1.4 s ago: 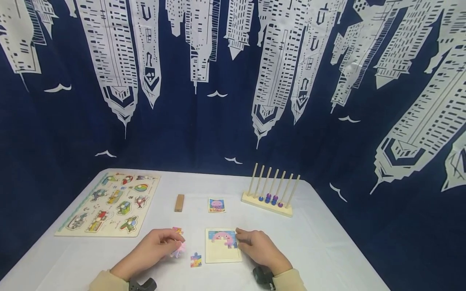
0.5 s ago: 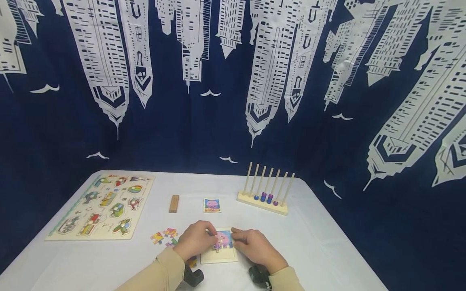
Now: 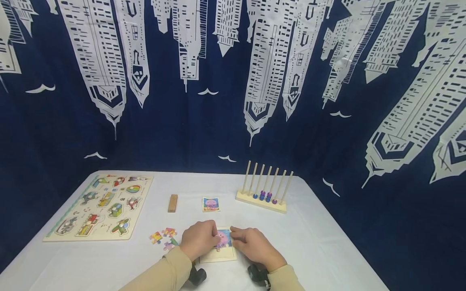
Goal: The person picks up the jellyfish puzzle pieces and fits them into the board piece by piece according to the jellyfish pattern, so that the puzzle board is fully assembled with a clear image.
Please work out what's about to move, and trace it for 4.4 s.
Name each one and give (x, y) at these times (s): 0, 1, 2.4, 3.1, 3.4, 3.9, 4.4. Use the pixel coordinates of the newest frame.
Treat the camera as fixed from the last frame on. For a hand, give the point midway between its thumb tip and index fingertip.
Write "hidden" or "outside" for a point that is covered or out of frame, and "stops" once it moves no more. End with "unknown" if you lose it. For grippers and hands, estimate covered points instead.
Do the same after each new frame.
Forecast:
green and pink puzzle piece: (170, 244) (170, 244) (170, 244) (167, 246) (168, 248) (169, 248) (197, 239)
left hand: (222, 239) (197, 214) (177, 244) (175, 249) (173, 246) (175, 244) (200, 237)

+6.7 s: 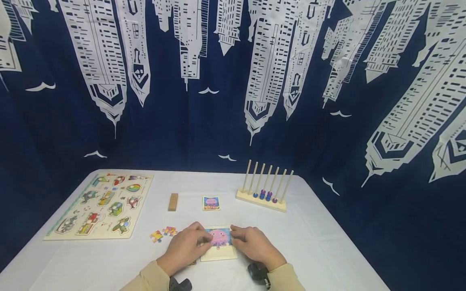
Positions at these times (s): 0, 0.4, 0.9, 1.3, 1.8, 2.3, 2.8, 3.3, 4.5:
left hand: (217, 243) (217, 244) (201, 220) (161, 213) (154, 225) (163, 237) (166, 236) (166, 238) (175, 240)

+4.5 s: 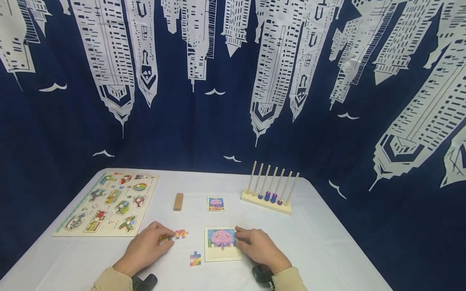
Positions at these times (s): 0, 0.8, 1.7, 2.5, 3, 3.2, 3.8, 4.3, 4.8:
blue, purple and yellow puzzle piece: (195, 259) (195, 260) (196, 259) (225, 253) (233, 252) stops
left hand: (180, 240) (201, 258) (201, 259) (231, 253) (240, 254) (240, 254) (241, 257) (198, 224) (183, 232)

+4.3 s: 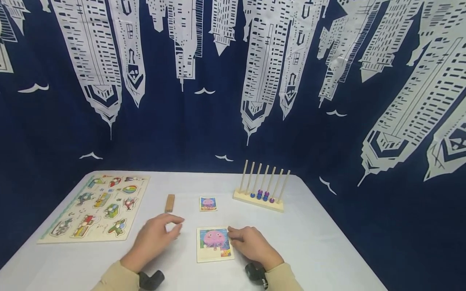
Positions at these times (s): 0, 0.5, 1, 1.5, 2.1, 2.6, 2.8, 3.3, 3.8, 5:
orange and pink puzzle piece: (172, 235) (172, 235) (172, 235) (173, 237) (187, 249) (207, 250) (214, 251) stops
left hand: (189, 225) (175, 234) (179, 233) (179, 233) (194, 240) (209, 247) (215, 247) (221, 249) (221, 250) (158, 232)

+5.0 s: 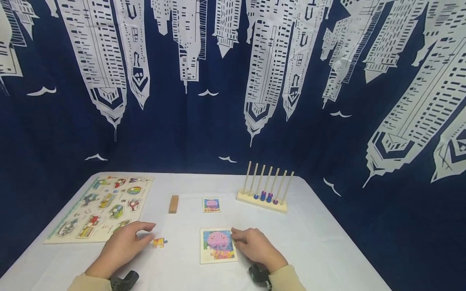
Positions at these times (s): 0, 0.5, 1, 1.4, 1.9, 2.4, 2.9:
yellow puzzle piece with blue tab: (159, 242) (159, 242) (159, 242) (160, 241) (180, 246) (199, 252) (209, 254)
left hand: (162, 233) (167, 242) (167, 242) (168, 241) (184, 242) (204, 247) (214, 249)

